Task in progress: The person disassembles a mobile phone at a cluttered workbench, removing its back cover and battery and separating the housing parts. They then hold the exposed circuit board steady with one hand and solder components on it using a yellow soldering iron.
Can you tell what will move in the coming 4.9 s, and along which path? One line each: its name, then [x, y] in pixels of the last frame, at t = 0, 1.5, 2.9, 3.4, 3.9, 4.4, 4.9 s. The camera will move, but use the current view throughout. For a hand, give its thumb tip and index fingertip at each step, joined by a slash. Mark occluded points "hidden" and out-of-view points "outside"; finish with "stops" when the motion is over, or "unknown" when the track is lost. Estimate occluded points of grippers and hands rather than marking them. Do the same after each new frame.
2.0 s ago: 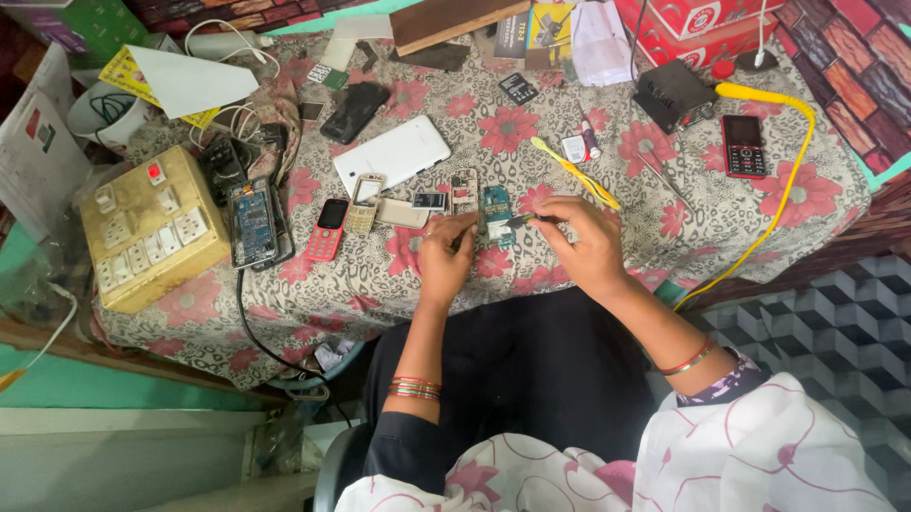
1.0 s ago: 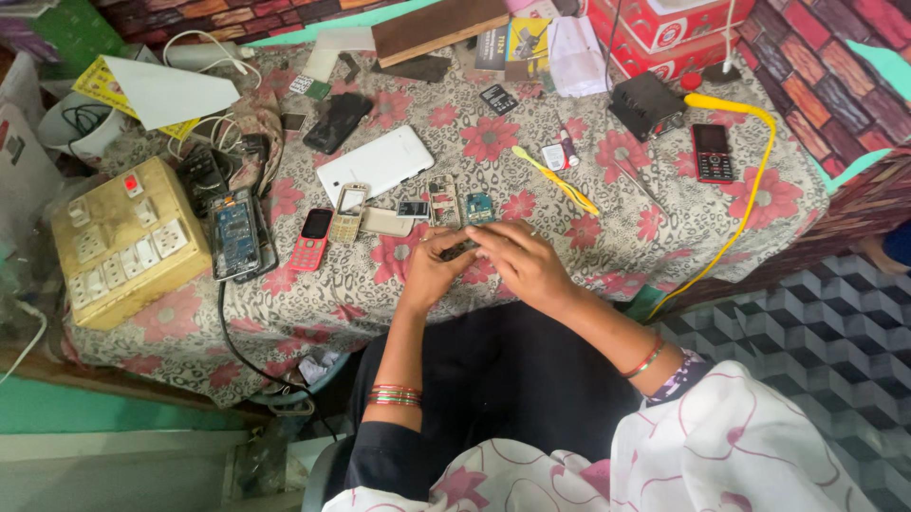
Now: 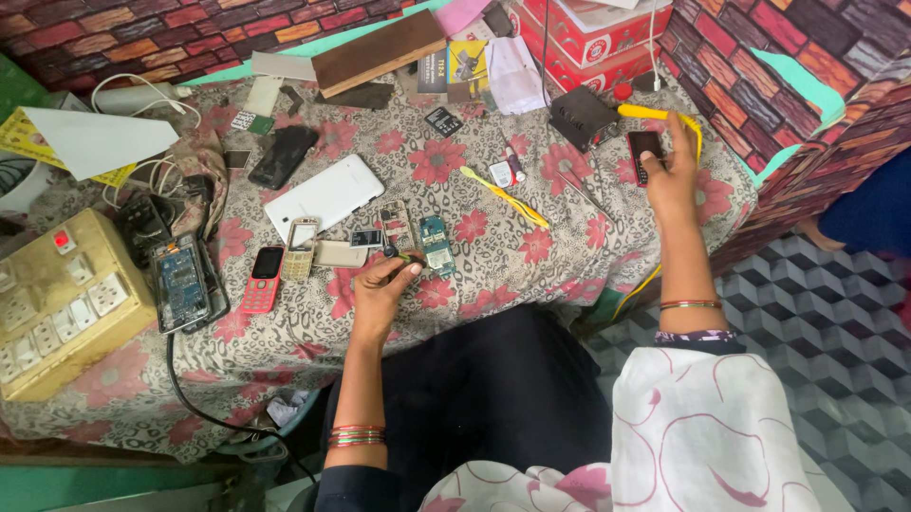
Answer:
yellow soldering iron: [636, 111] [620, 148] [496, 206] [489, 209] stops
small black and yellow screwdriver: [407, 257] [401, 258] [387, 251] stops
left hand: [418, 269]/[418, 256] [414, 267]/[416, 257] [397, 255]/[392, 246] stops
right hand: [645, 152]/[672, 107] [616, 142]/[622, 137] [505, 198]/[499, 196] [498, 201]/[491, 198] stops

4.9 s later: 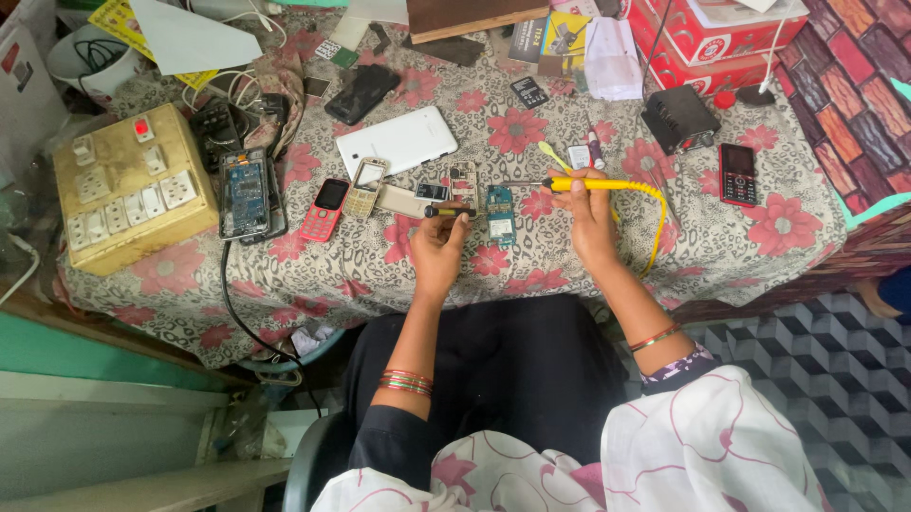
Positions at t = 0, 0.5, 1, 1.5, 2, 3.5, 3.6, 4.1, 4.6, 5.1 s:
right hand: [580, 182]/[572, 175] [578, 182]/[571, 177] [579, 182]/[573, 177] [581, 181]/[575, 176] [580, 179]/[573, 176] [565, 189]/[561, 184] [566, 190]/[562, 184] [565, 191]/[561, 186] [564, 191]/[560, 187] [585, 184]/[574, 181]

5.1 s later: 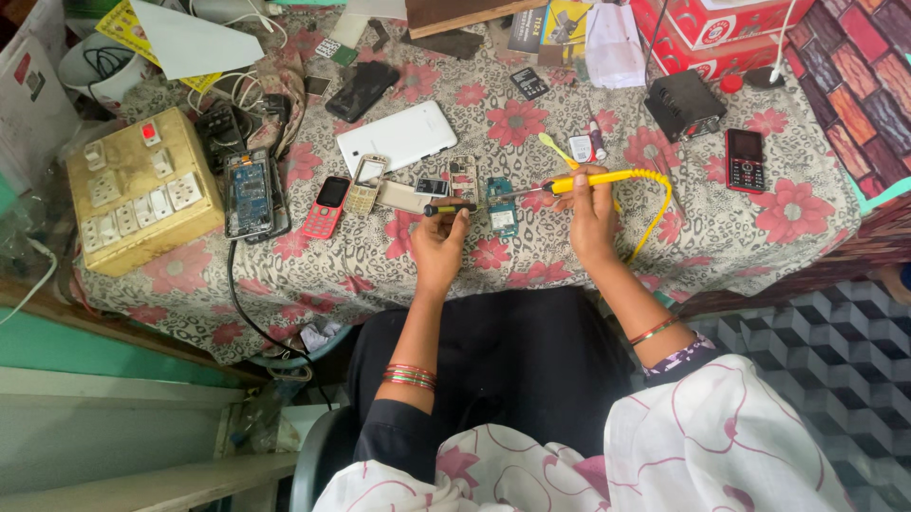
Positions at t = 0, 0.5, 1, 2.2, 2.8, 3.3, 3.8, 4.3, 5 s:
yellow soldering iron: [568, 183] [567, 184] [565, 185] [578, 191] [572, 193] [575, 198] [562, 214] [572, 208] [577, 199]
right hand: [583, 176]/[573, 174] [578, 178]/[571, 174] [579, 177]/[571, 175] [594, 175]/[586, 177] [586, 178]/[577, 179] [591, 182]/[580, 184] [577, 204]/[567, 203] [586, 198]/[577, 196] [589, 187]/[582, 187]

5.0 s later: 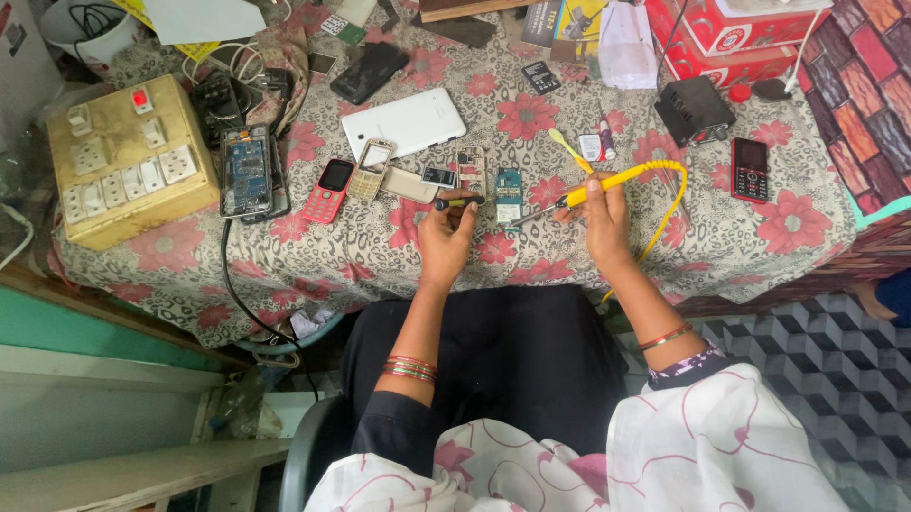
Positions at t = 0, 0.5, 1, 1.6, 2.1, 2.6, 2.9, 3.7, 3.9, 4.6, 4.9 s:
yellow soldering iron: [582, 195] [586, 193] [586, 192] [590, 181] [584, 177] [580, 178] stops
right hand: [596, 183]/[588, 182] [602, 178]/[590, 181] [601, 178]/[588, 181] [607, 171]/[598, 166] [599, 170]/[591, 169] [592, 172]/[585, 170] stops

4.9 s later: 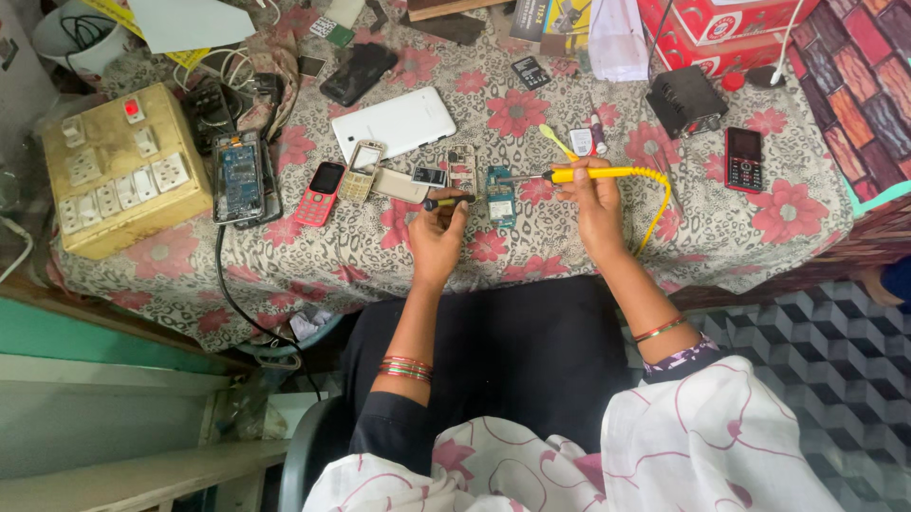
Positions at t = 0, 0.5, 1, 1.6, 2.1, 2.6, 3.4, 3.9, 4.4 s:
yellow soldering iron: [568, 175] [569, 176] [566, 176] [568, 179] [563, 182] [589, 181] [573, 182] [558, 181] [557, 182]
right hand: [581, 169]/[573, 166] [582, 170]/[575, 167] [581, 169]/[573, 167] [582, 170]/[574, 168] [575, 173]/[565, 170] [607, 168]/[600, 164] [588, 169]/[580, 168] [570, 174]/[564, 171] [567, 176]/[562, 173]

